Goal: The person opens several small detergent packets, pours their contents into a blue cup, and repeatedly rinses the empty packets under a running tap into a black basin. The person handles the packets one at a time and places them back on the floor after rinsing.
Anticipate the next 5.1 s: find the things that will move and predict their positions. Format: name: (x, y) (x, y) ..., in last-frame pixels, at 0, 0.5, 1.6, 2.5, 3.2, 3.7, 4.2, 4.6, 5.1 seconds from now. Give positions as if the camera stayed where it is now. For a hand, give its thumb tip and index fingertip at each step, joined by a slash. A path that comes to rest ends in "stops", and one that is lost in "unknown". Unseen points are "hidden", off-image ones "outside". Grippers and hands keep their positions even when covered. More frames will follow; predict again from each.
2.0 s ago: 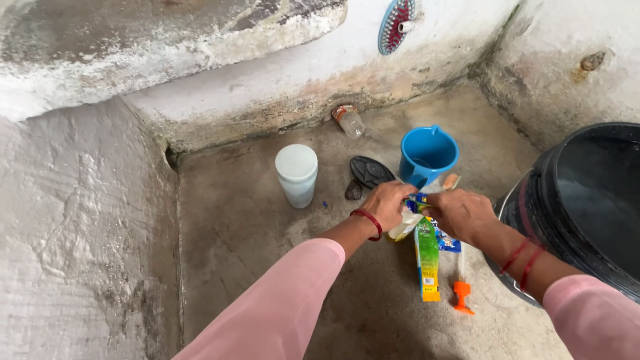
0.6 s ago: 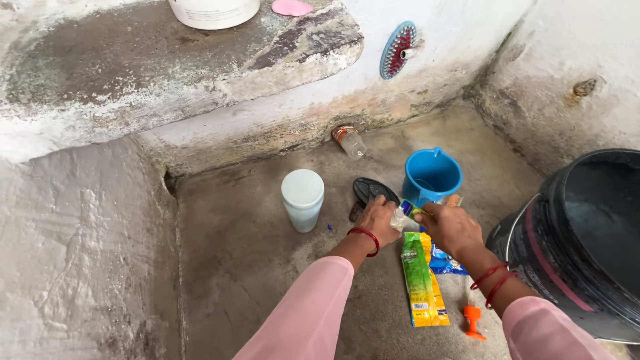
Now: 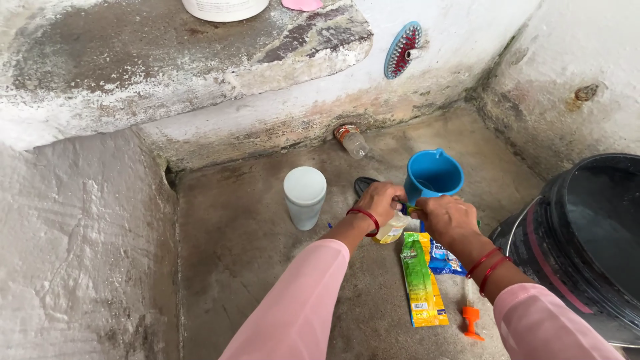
small green and yellow detergent sachet: (414, 211) (413, 212) (433, 206) (429, 215) (414, 213) (415, 211) (412, 211) (411, 211) (407, 207)
left hand: (397, 204)/(404, 199) (397, 209)/(402, 204) (427, 199)/(418, 197) (409, 203)/(405, 205) (396, 203)/(400, 198) stops
right hand: (414, 215)/(419, 210) (414, 215)/(420, 212) (428, 208)/(423, 213) (429, 210)/(427, 220) (414, 218)/(417, 210) (428, 224)/(430, 214) (419, 218)/(419, 210) (414, 215)/(416, 208) (410, 215)/(411, 213)

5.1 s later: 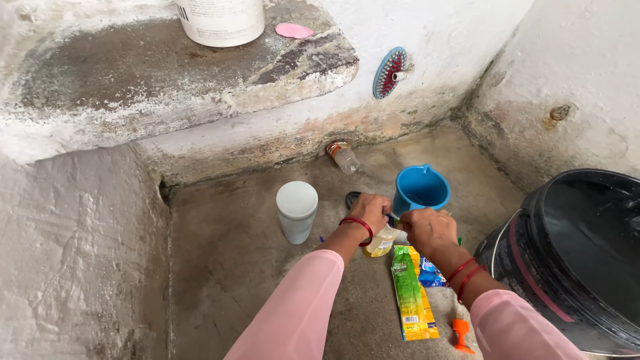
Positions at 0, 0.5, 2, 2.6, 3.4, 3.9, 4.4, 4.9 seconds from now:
small green and yellow detergent sachet: (399, 220) (399, 220) (399, 227) (402, 224) (520, 211) (633, 249) (617, 248) (611, 240)
left hand: (386, 218)/(388, 212) (388, 215)/(388, 211) (383, 223)/(388, 220) (381, 214)/(388, 208) (491, 158)/(487, 151) (616, 196)/(610, 195) (615, 198)/(612, 199) (611, 190)/(608, 192)
right hand: (402, 228)/(403, 225) (402, 226)/(402, 222) (405, 231)/(408, 229) (400, 239)/(411, 223) (520, 170)/(494, 187) outside/(613, 214) (634, 210)/(611, 217) (631, 200)/(601, 206)

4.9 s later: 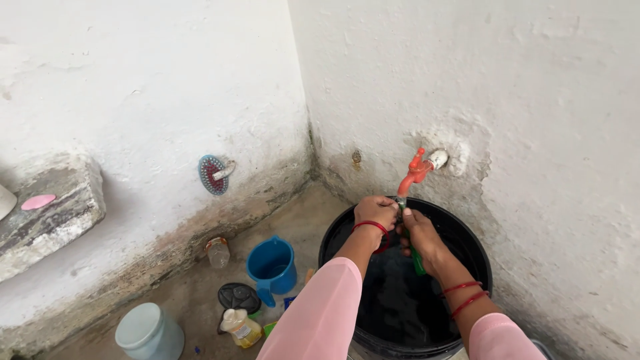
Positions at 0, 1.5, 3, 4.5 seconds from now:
small green and yellow detergent sachet: (413, 246) (409, 218) (419, 239) (403, 217)
right hand: (407, 209)/(397, 219) (405, 222)/(409, 211) (414, 213)/(402, 225) (403, 214)/(396, 215)

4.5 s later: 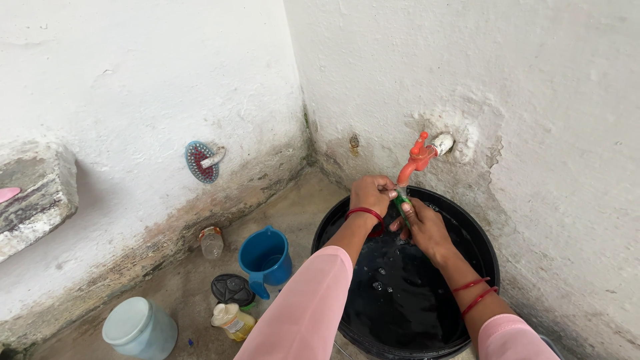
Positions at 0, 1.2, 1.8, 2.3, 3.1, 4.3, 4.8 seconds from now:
small green and yellow detergent sachet: (404, 206) (407, 204) (407, 204) (367, 198) (268, 278) stops
left hand: (395, 193)/(393, 190) (398, 193)/(393, 191) (395, 191)/(391, 187) (339, 163)/(343, 164) (247, 267)/(248, 254) (259, 283)/(261, 275) (255, 284)/(258, 276)
right hand: (403, 203)/(397, 204) (396, 206)/(406, 196) (396, 208)/(403, 197) (379, 193)/(362, 212) (281, 290)/(288, 291) (277, 283)/(278, 273) (275, 281)/(277, 273)

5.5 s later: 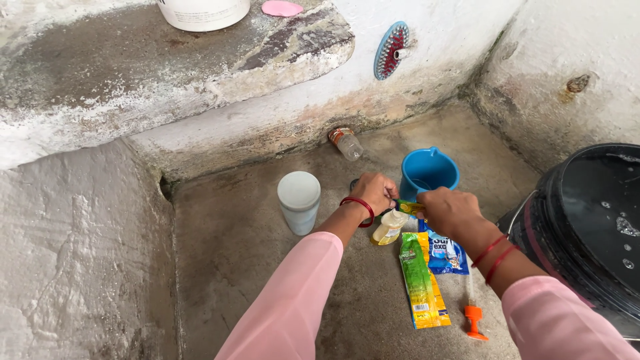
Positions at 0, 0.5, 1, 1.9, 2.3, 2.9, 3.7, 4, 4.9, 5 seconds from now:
small green and yellow detergent sachet: (411, 208) (407, 206) (409, 207) (414, 203) (412, 201) (413, 201) (573, 186) outside (633, 175) (639, 207)
left hand: (394, 204)/(398, 197) (399, 204)/(402, 199) (398, 204)/(403, 200) (396, 207)/(403, 198) (400, 204)/(404, 197) (405, 206)/(403, 198) (461, 155)/(467, 159) (594, 209)/(603, 203) (633, 162)/(636, 160) (636, 159)/outside
right hand: (421, 214)/(423, 207) (414, 211)/(415, 208) (419, 210)/(420, 209) (411, 212)/(410, 203) (412, 206)/(410, 203) (413, 205)/(414, 203) (549, 159)/(536, 157) outside/(638, 184) (634, 177)/(635, 185) (628, 176)/(625, 182)

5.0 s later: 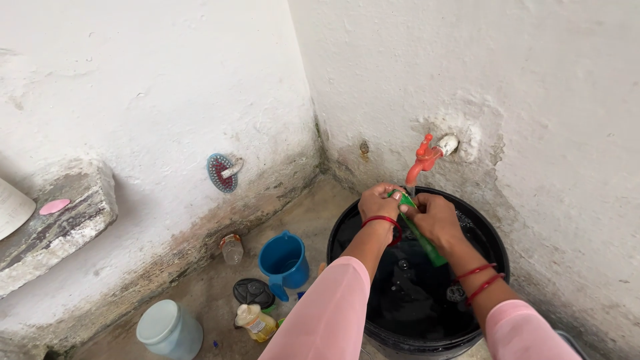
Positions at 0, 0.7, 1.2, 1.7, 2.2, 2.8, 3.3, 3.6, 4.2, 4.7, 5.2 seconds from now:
small green and yellow detergent sachet: (421, 229) (425, 224) (415, 220) (412, 227) (413, 226) (417, 226) (408, 203) (409, 204) (416, 204) stops
left hand: (399, 194)/(404, 194) (408, 206)/(407, 203) (404, 207)/(399, 207) (409, 211)/(408, 210) (404, 221)/(410, 225) (402, 192)/(403, 194) (401, 192)/(398, 184) (407, 194)/(405, 189) (405, 201)/(405, 199) (409, 199)/(410, 198) (398, 191)/(398, 187)
right hand: (402, 208)/(409, 211) (416, 202)/(418, 198) (412, 197)/(420, 206) (409, 200)/(409, 211) (415, 193)/(402, 199) (413, 196)/(405, 212) (408, 204)/(404, 204) (414, 199)/(411, 207) (411, 213)/(411, 205) (416, 210)/(417, 205) (409, 205)/(410, 212)

